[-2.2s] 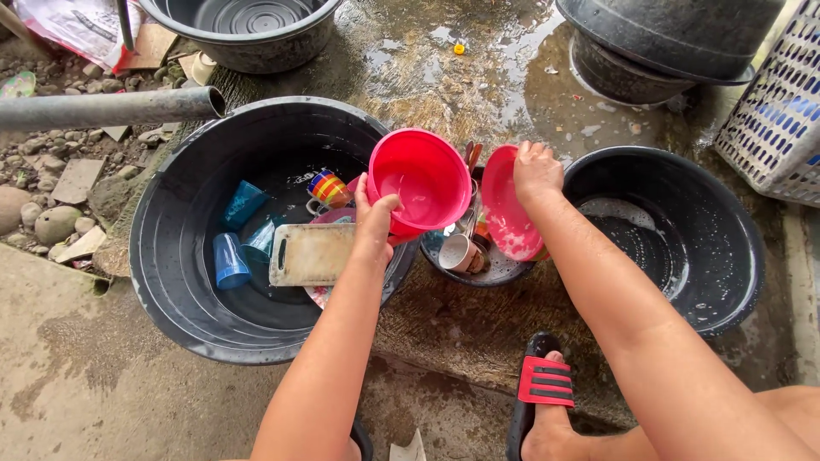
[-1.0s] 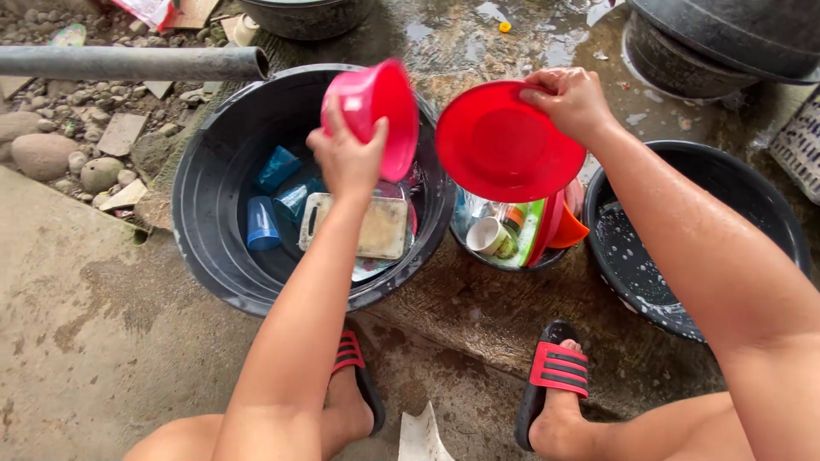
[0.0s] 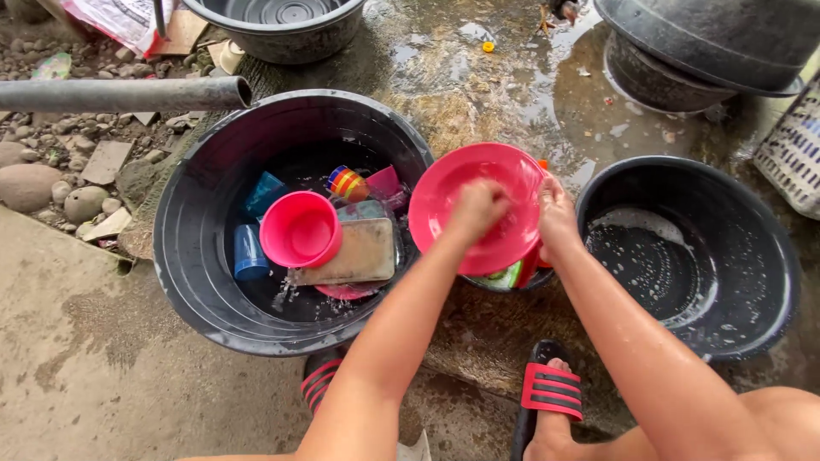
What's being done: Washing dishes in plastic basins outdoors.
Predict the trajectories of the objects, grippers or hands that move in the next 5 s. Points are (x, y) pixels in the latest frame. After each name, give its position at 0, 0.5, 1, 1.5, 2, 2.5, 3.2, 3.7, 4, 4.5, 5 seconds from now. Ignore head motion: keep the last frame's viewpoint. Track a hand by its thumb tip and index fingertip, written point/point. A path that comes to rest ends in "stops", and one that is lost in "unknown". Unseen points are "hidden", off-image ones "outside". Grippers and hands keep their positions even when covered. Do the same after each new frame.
pink plastic plate: (478, 209) (482, 208) (471, 207) (491, 190) (481, 204) (469, 212) (484, 204) (472, 209) (464, 209) (459, 219) (450, 234)
left hand: (502, 203)/(499, 199) (483, 187)/(481, 189) (470, 168)/(466, 169) (531, 161)/(526, 158) (513, 185)/(506, 184) (493, 182)/(489, 177) (501, 206)/(496, 200) (463, 180)/(464, 180) (524, 190)/(524, 182) (518, 185)/(523, 155) (507, 176)/(503, 173)
right hand: (553, 182)/(542, 177) (558, 200)/(543, 193) (553, 196)/(539, 191) (577, 184)/(555, 176) (565, 186)/(549, 179) (545, 196)/(532, 190) (560, 196)/(547, 189) (550, 193)/(538, 184) (547, 193)/(532, 185) (539, 192)/(523, 187) (525, 196)/(506, 194)

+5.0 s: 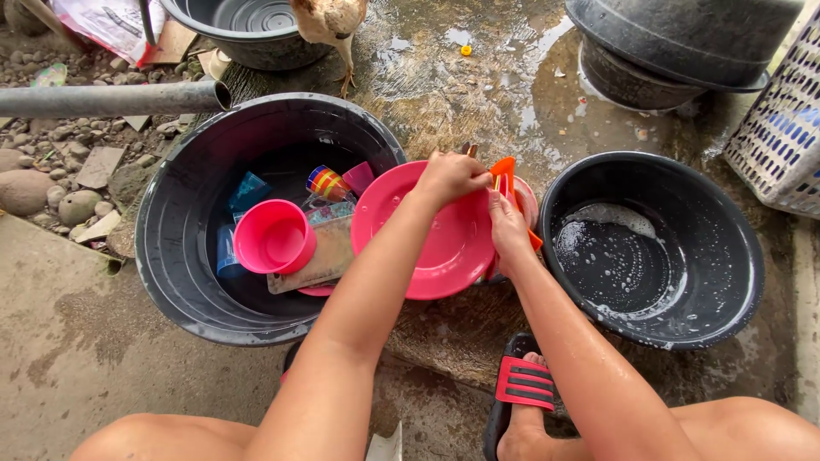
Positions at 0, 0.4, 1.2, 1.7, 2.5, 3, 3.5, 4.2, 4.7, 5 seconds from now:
deep pink plastic bowl: (274, 237) (274, 237) (274, 237) (274, 237) (274, 237) (274, 237) (248, 251) (273, 248) (317, 229) (317, 229)
pink plastic plate: (425, 230) (439, 206) (434, 210) (475, 192) (477, 163) (453, 178) (359, 230) (279, 198) stops
translucent blue tumbler: (227, 251) (227, 251) (227, 251) (227, 251) (227, 251) (227, 251) (227, 251) (227, 251) (267, 302) (288, 264)
left hand: (479, 172)/(477, 170) (476, 183)/(448, 153) (468, 174)/(465, 166) (477, 206)/(470, 168) (482, 201)/(465, 191) (459, 199)/(466, 198) (307, 251)/(312, 249) (260, 268)/(249, 255) (276, 292)/(273, 292) (286, 255)/(303, 247)
right hand: (497, 192)/(480, 190) (515, 183)/(502, 179) (510, 189)/(497, 185) (549, 180)/(530, 180) (534, 169)/(535, 155) (510, 182)/(512, 167) (416, 216)/(420, 210) (350, 279)/(354, 257) (458, 279)/(451, 269) (464, 277)/(459, 275)

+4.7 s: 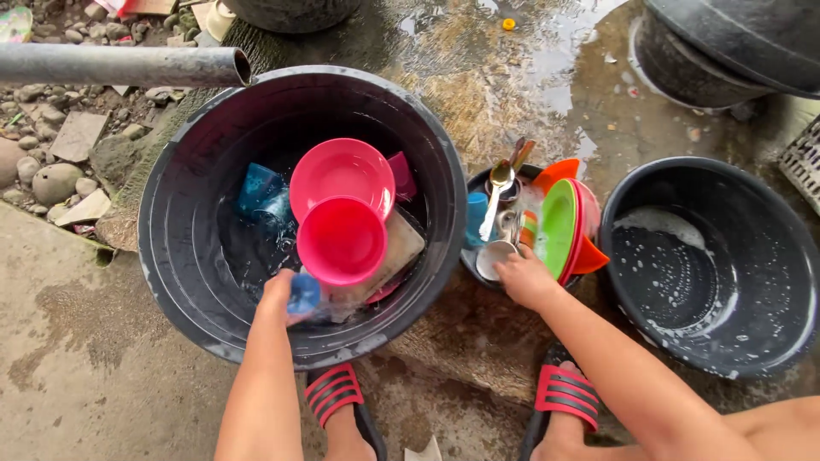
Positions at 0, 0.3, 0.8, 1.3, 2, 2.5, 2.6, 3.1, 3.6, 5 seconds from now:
translucent blue tumbler: (302, 295) (354, 263) (441, 210) (344, 194) (408, 166) (416, 167) (418, 164) (416, 154) (418, 156) (396, 135)
white mug with green print: (497, 261) (503, 255) (507, 216) (393, 218) (369, 219) stops
bunch of metal spoons: (501, 181) (501, 181) (501, 181) (501, 181) (496, 180) (497, 183) (505, 190) (484, 173) (469, 176) (469, 176)
pair of metal spoons: hidden hidden hidden hidden hidden (492, 237) (492, 237) (492, 237) (492, 237) (478, 150)
left hand: (300, 279)/(296, 279) (326, 244)/(343, 236) (415, 179)/(411, 178) (298, 181)/(316, 179) (372, 164)/(373, 166) (385, 167)/(387, 170) (388, 165)/(391, 168) (387, 149)/(385, 151) (375, 152)/(373, 157) (393, 125)/(373, 122)
right hand: (505, 275)/(497, 264) (509, 273)/(503, 270) (510, 214)/(506, 215) (403, 214)/(406, 216) (483, 214)/(500, 204) (504, 198)/(490, 184) (506, 205)/(502, 194) (465, 214)/(461, 213) (470, 196)/(474, 201) (515, 151)/(495, 150)

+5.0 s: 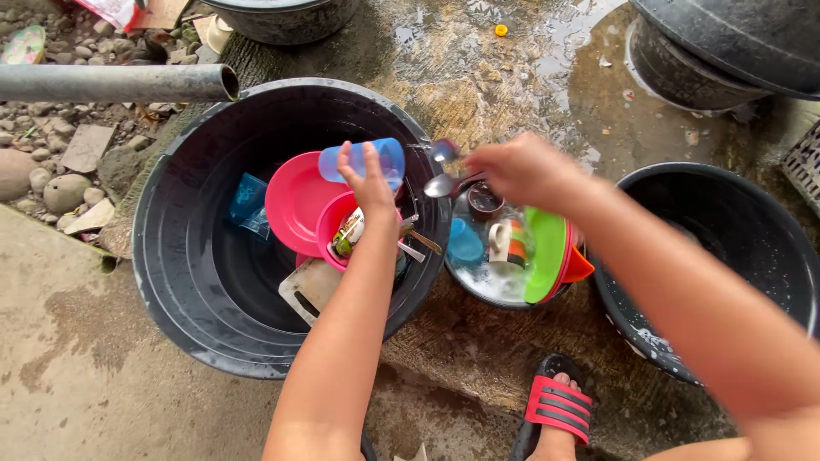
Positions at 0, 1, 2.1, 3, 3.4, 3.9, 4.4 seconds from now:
translucent blue tumbler: (363, 163) (440, 175) (368, 140) (443, 188) (433, 167) (421, 175) (406, 163)
pair of metal spoons: (451, 173) (335, 210) stops
brown textured mug: (484, 200) (481, 218) (422, 211) (373, 227) stops
light blue plastic cup: (464, 242) (464, 242) (464, 242) (472, 269) (473, 225) (440, 217) (423, 201)
orange, green and black striped mug: (510, 242) (510, 242) (510, 242) (510, 242) (510, 242) (500, 259) (492, 199)
left hand: (372, 147)/(355, 143) (467, 175)/(443, 154) (417, 151)/(377, 127) (474, 215)/(457, 175) (472, 200)/(422, 164) (453, 204)/(402, 168) (435, 194)/(379, 160)
right hand: (488, 172)/(470, 171) (480, 240)/(475, 236) (406, 239)/(400, 228) (476, 247)/(471, 252) (473, 254)/(479, 203) (487, 270)/(509, 253) (515, 212)/(513, 208)

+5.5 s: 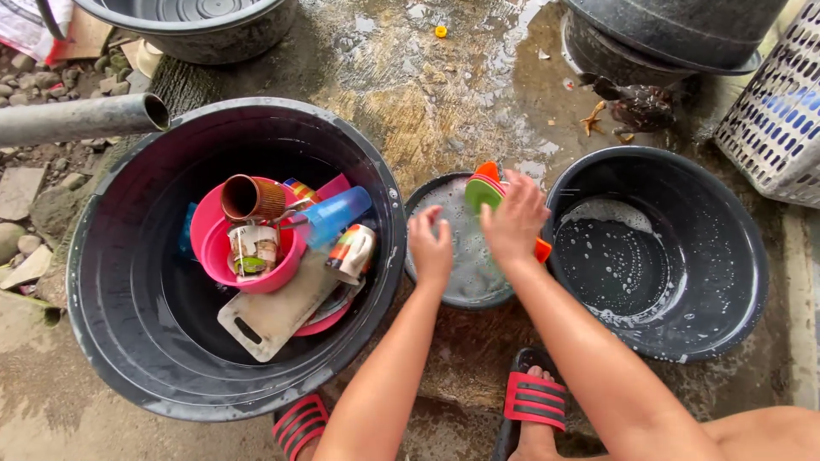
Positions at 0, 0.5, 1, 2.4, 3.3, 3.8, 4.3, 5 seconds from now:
green plastic plate: (487, 199) (485, 227) (476, 217) (452, 181) (384, 175) (369, 162) (353, 159) (465, 180)
reddish-pink plastic plate: hidden hidden hidden (461, 256) (460, 243) (455, 245) (448, 234) (537, 166)
left hand: (441, 225)/(431, 210) (452, 251)/(426, 246) (472, 250)/(478, 243) (422, 201)/(419, 186) (342, 197)/(333, 185) (329, 196)/(318, 187) (316, 196)/(309, 186) (414, 210)/(422, 205)
right hand: (481, 209)/(492, 184) (500, 236)/(516, 207) (494, 263)/(526, 219) (483, 233)/(492, 217) (498, 214)/(495, 202) (491, 226)/(489, 218) (484, 245)/(478, 243) (578, 166)/(582, 159)

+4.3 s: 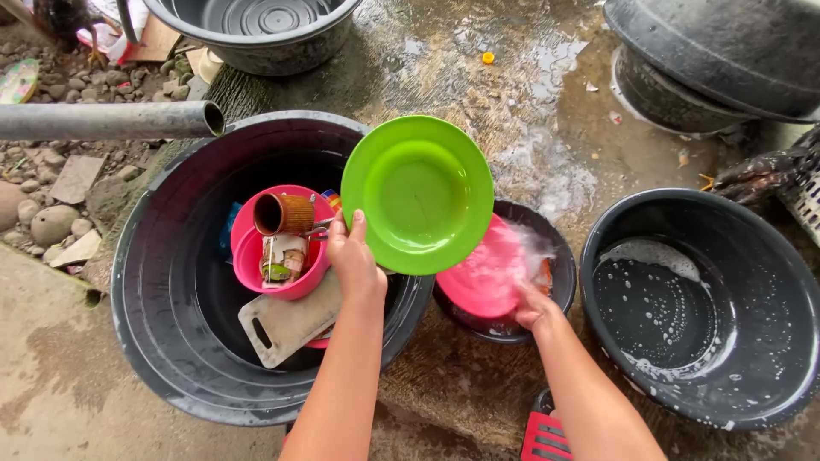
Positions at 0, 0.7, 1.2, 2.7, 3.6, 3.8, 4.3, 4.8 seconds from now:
green plastic plate: (416, 195) (522, 213) (440, 203) (394, 223) (264, 232) (292, 258) (320, 258) (314, 270)
reddish-pink plastic plate: (487, 265) (600, 209) (465, 202) (397, 215) (258, 227) (290, 252) hidden hidden
orange fish-shaped dish: (543, 274) (543, 274) hidden (490, 221) (328, 279) (359, 306) stops
small pale pink saucer: hidden hidden hidden (529, 204) (368, 215) (373, 197) stops
small black basin: (502, 270) (502, 270) (502, 270) (502, 270) (502, 270) (502, 270) (518, 233) (527, 226)
left hand: (359, 215)/(353, 204) (454, 237)/(461, 232) (404, 235)/(394, 215) (350, 253)/(347, 239) (268, 280)/(244, 276) (288, 301)/(271, 298) (286, 303)/(291, 303) (271, 320)/(254, 325)
right hand: (519, 276)/(512, 273) (639, 213)/(644, 206) (501, 300)/(514, 279) (536, 233)/(532, 221) (412, 241)/(402, 229) (522, 307)/(540, 307) (561, 237)/(569, 237) (578, 197)/(576, 200)

